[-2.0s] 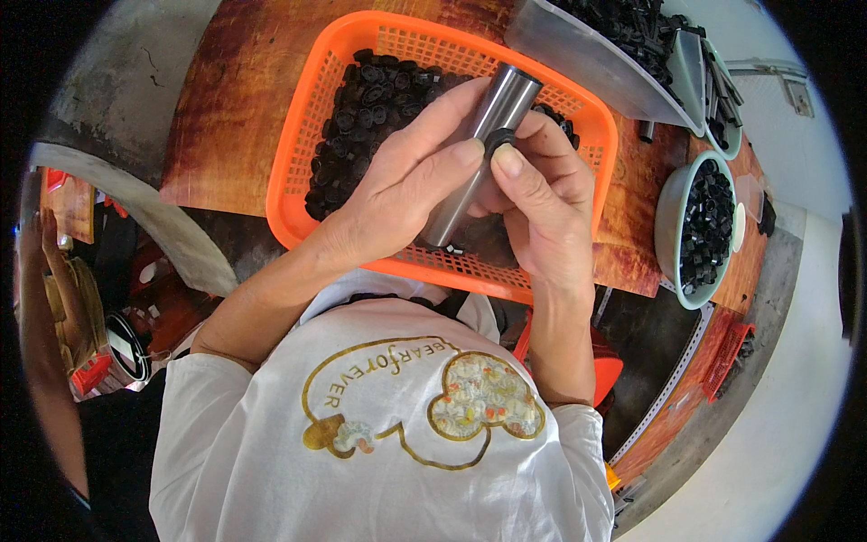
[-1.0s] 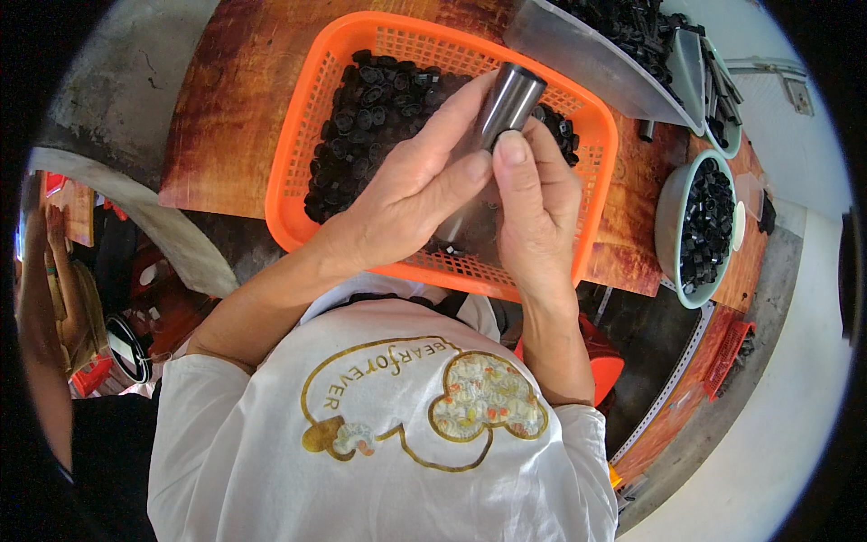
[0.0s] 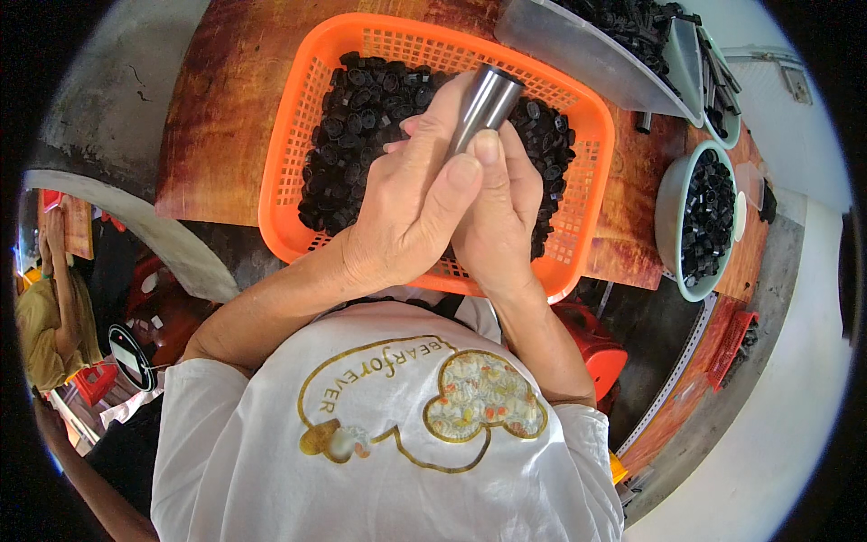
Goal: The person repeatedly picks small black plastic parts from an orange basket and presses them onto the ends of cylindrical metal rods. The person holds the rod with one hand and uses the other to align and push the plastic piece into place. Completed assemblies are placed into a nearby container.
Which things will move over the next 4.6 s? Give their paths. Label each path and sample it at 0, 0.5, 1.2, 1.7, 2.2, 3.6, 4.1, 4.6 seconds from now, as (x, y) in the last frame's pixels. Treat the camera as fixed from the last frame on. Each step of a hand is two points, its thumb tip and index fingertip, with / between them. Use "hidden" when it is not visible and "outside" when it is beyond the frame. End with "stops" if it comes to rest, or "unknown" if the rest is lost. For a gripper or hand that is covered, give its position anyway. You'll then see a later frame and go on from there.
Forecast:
metal tube: (463, 146) (483, 141) (484, 172) (471, 175) (471, 191) (461, 185) (448, 174) (440, 177)
left hand: (478, 165)/(464, 72) (505, 152)/(487, 74) (525, 185)/(498, 112) (518, 183)/(486, 104) (516, 207)/(493, 130) (452, 202)/(461, 135) (474, 211)/(449, 126) (461, 175)/(438, 123)
right hand: (486, 131)/(442, 128) (507, 116)/(462, 117) (497, 161)/(457, 159) (491, 186)/(440, 156) (467, 221)/(450, 180) (470, 199)/(425, 192) (454, 186)/(427, 192) (434, 186)/(418, 197)

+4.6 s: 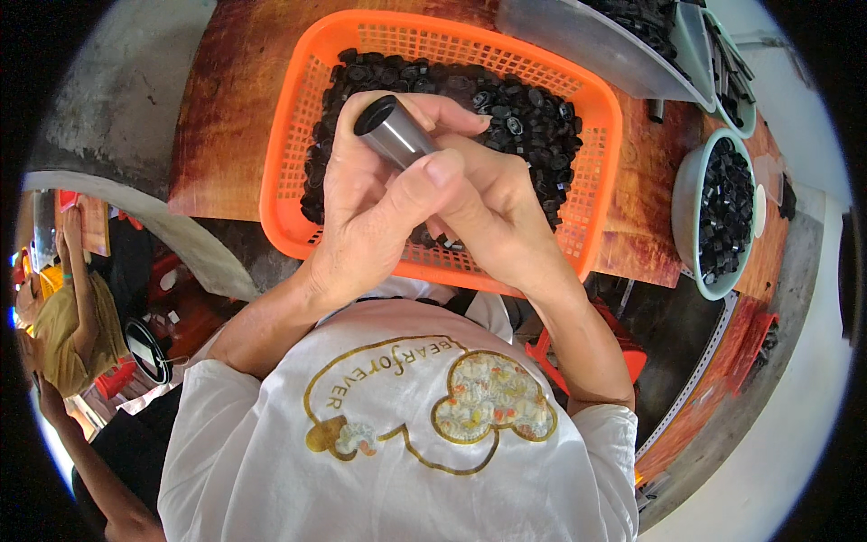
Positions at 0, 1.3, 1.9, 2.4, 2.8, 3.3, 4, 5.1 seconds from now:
metal tube: (427, 163) (434, 167) (430, 164) (437, 153) (435, 156) (413, 173) (390, 164) (401, 167)
left hand: (443, 157)/(424, 109) (471, 178)/(451, 121) (464, 162)/(441, 119) (479, 150)/(447, 114) (423, 79)/(443, 108) (427, 67)/(450, 94) (382, 51)/(412, 92) (404, 60)/(428, 108)
right hand: (419, 171)/(410, 186) (429, 181)/(425, 194) (423, 186)/(409, 193) (442, 155)/(422, 196) (459, 97)/(403, 155) (452, 94)/(435, 162) (476, 152)/(485, 136) (464, 134)/(455, 134)

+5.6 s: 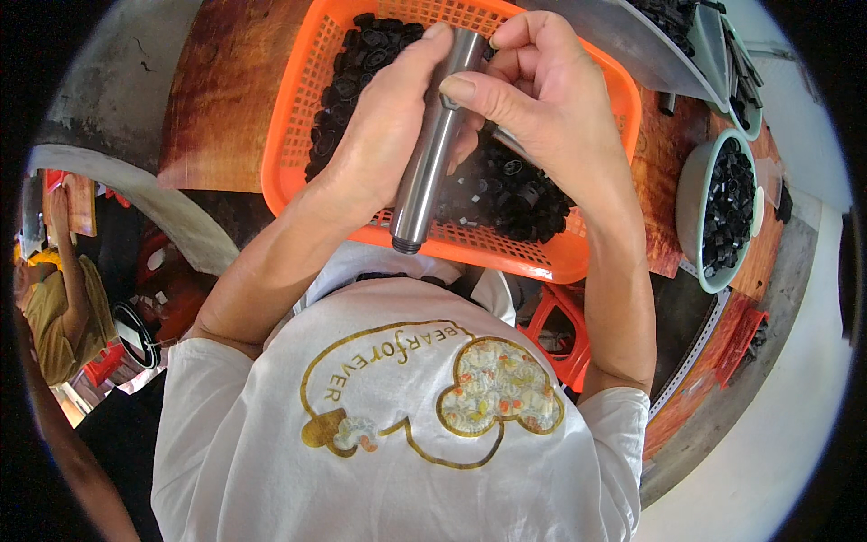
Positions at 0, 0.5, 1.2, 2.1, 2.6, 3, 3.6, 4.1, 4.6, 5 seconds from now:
metal tube: (433, 142) (434, 110) (438, 116) (452, 122) (442, 124) (444, 121) (487, 125) (496, 135) (502, 134) (508, 135)
black oval plastic button: (451, 98) (456, 95) (464, 91) (482, 111) (466, 96) (464, 96) (510, 98) (520, 114) (526, 117) (523, 120)
left hand: (438, 30)/(478, 88) (376, 22)/(445, 27) (383, 20)/(473, 41) (420, 36)/(491, 59) (408, 15)/(481, 50) (404, 31)/(455, 27) (437, 28)/(490, 41) (453, 58)/(501, 62) (492, 78)/(514, 55) (484, 94)/(516, 53)
right hand: (452, 80)/(482, 56) (450, 61)/(453, 69) (456, 100)/(470, 78) (483, 98)/(497, 107) (475, 80)/(481, 100) (480, 65)/(436, 88) (528, 81)/(450, 113) (543, 96)/(464, 137) (550, 109)/(478, 140) (540, 114)/(472, 101)

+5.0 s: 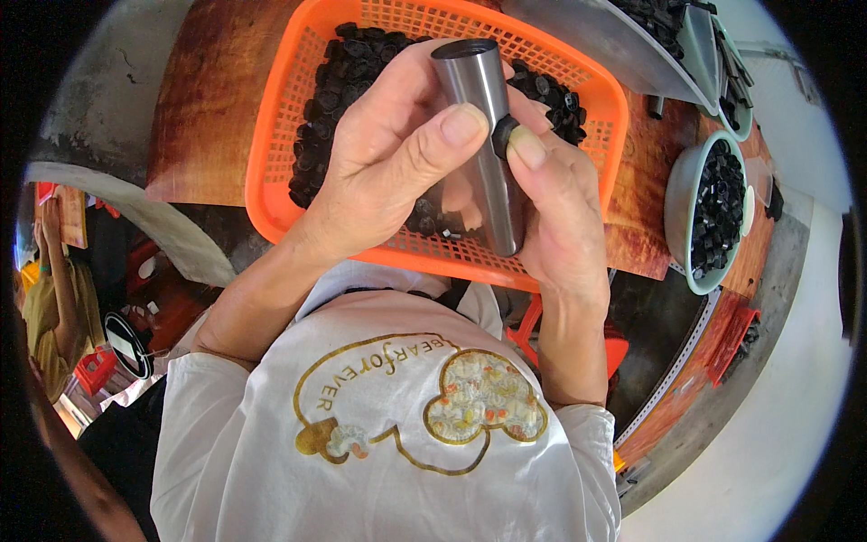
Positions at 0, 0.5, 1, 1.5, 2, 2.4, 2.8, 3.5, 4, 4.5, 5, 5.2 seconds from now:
metal tube: (488, 152) (483, 152) (486, 157) (489, 163) (462, 154) (460, 154) (463, 162) (468, 162) (463, 153) (451, 149) (457, 146) (459, 147)
black oval plastic button: (504, 135) (505, 129) (508, 141) (508, 153) (479, 139) (478, 146) hidden hidden hidden hidden hidden hidden
left hand: (462, 112)/(497, 65) (463, 110)/(495, 74) (466, 121)/(495, 76) (475, 136)/(496, 75) (514, 175)/(487, 68) (500, 164)/(481, 84) (464, 110)/(489, 98) (477, 118)/(490, 90) (506, 155)/(486, 100) (493, 144)/(466, 108) (448, 61)/(463, 74) (470, 69)/(486, 67)
right hand: (520, 130)/(453, 115) (509, 135)/(453, 90) (518, 136)/(458, 89) (525, 144)/(457, 94) (499, 147)/(443, 143) (489, 177)/(447, 188) (484, 157)/(441, 181) (497, 143)/(447, 167) (490, 149)/(443, 170) (478, 152)/(428, 181) (484, 105)/(422, 157) (513, 117)/(432, 150)

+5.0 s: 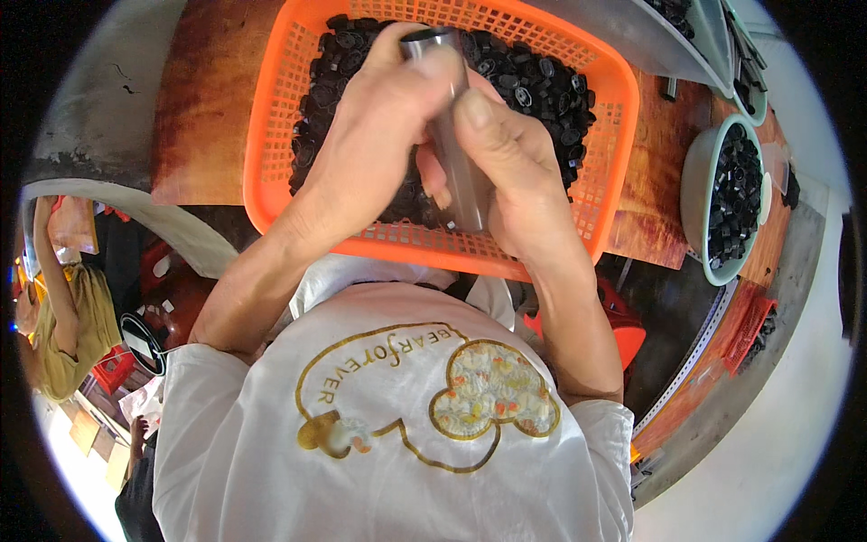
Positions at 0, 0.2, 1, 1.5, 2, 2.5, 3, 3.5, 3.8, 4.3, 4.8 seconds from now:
metal tube: (452, 135) (455, 137) (419, 81) (429, 86) (451, 113) (476, 145) (474, 158) (478, 172) (480, 169) (475, 164) (469, 169)
black oval plastic button: hidden hidden hidden hidden (468, 87) (494, 152) (495, 160) (502, 173) (501, 170) (497, 171) (493, 175)
black plastic end cap: hidden hidden hidden hidden (742, 143) (599, 94) (589, 98) (596, 111) (614, 100) (606, 96) (595, 102)
left hand: (435, 47)/(456, 59) (459, 54)/(481, 50) outside/(433, 19) (418, 1)/(448, 27) (453, 18)/(504, 54) (501, 99)/(535, 93) (512, 111)/(542, 97) (522, 119)/(544, 119) (520, 108)/(539, 111) (503, 103)/(535, 103) (497, 105)/(542, 101)
right hand: (478, 91)/(417, 149) (509, 102)/(429, 141) (729, 157)/(724, 142) (732, 165)/(739, 160) (755, 153)/(751, 132) (625, 113)/(620, 74) (592, 128)/(583, 63) (610, 143)/(585, 87) (619, 125)/(612, 50) (624, 129)/(606, 48) (628, 142)/(599, 54)

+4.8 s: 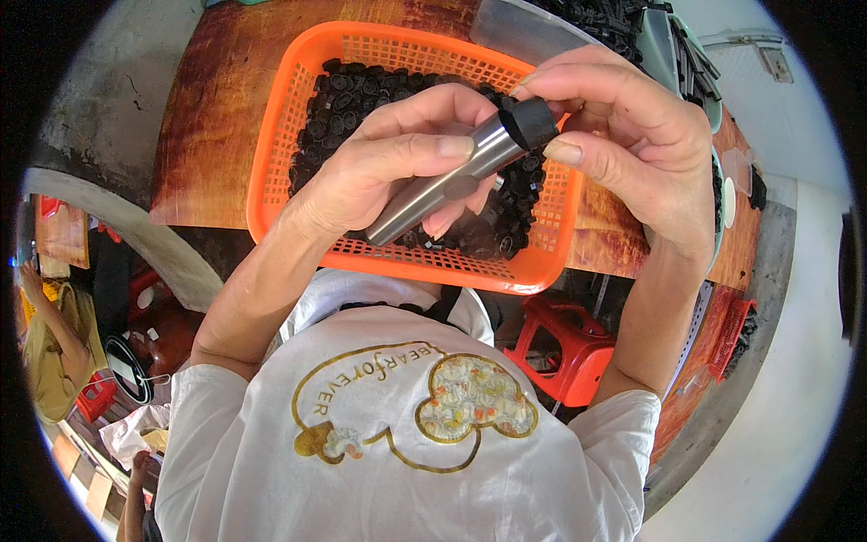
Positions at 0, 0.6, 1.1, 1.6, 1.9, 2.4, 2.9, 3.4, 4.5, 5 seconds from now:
metal tube: (442, 183) (444, 183) (446, 183) (449, 177) (446, 179) (446, 189) (445, 190) (447, 185) (484, 164) (534, 213)
black oval plastic button: (461, 187) (461, 189) (465, 188) (460, 181) (457, 177) (463, 194) (464, 193) (459, 187) (523, 160) (554, 203)
black plastic end cap: (534, 122) (529, 124) (524, 130) (530, 128) (521, 113) (524, 134) (515, 137) (516, 131) hidden hidden
left hand: (461, 130)/(498, 129) (464, 143)/(499, 131) (474, 148)/(503, 131) (484, 156)/(513, 130) (461, 115)/(524, 145) (472, 140)/(511, 171) (482, 149)/(517, 153) (472, 135)/(511, 151) (448, 99)/(466, 99) (500, 228)/(513, 189)
right hand: (563, 149)/(534, 85) (563, 152)/(526, 87) (544, 153)/(514, 108) (539, 158)/(511, 105) (544, 186)/(519, 63) (498, 180)/(497, 86) (497, 168)/(486, 88) (536, 173)/(521, 49) (581, 107)/(587, 83) (688, 271)/(646, 80)

